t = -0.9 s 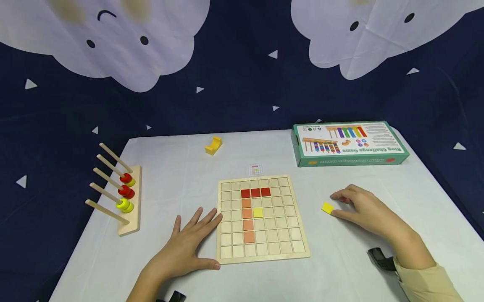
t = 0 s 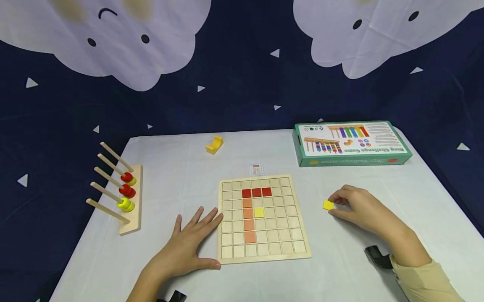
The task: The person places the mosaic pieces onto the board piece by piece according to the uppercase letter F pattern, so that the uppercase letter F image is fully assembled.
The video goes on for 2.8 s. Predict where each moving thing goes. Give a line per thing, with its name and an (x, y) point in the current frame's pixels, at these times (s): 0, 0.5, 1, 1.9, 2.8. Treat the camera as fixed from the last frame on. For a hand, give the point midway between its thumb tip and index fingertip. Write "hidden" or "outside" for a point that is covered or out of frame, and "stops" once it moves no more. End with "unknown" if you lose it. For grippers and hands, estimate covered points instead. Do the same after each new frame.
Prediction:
yellow square mosaic tile: (328, 206) (326, 204) (311, 202) (278, 207) hidden
right hand: (331, 208) (329, 207) (315, 203) (281, 210) unknown

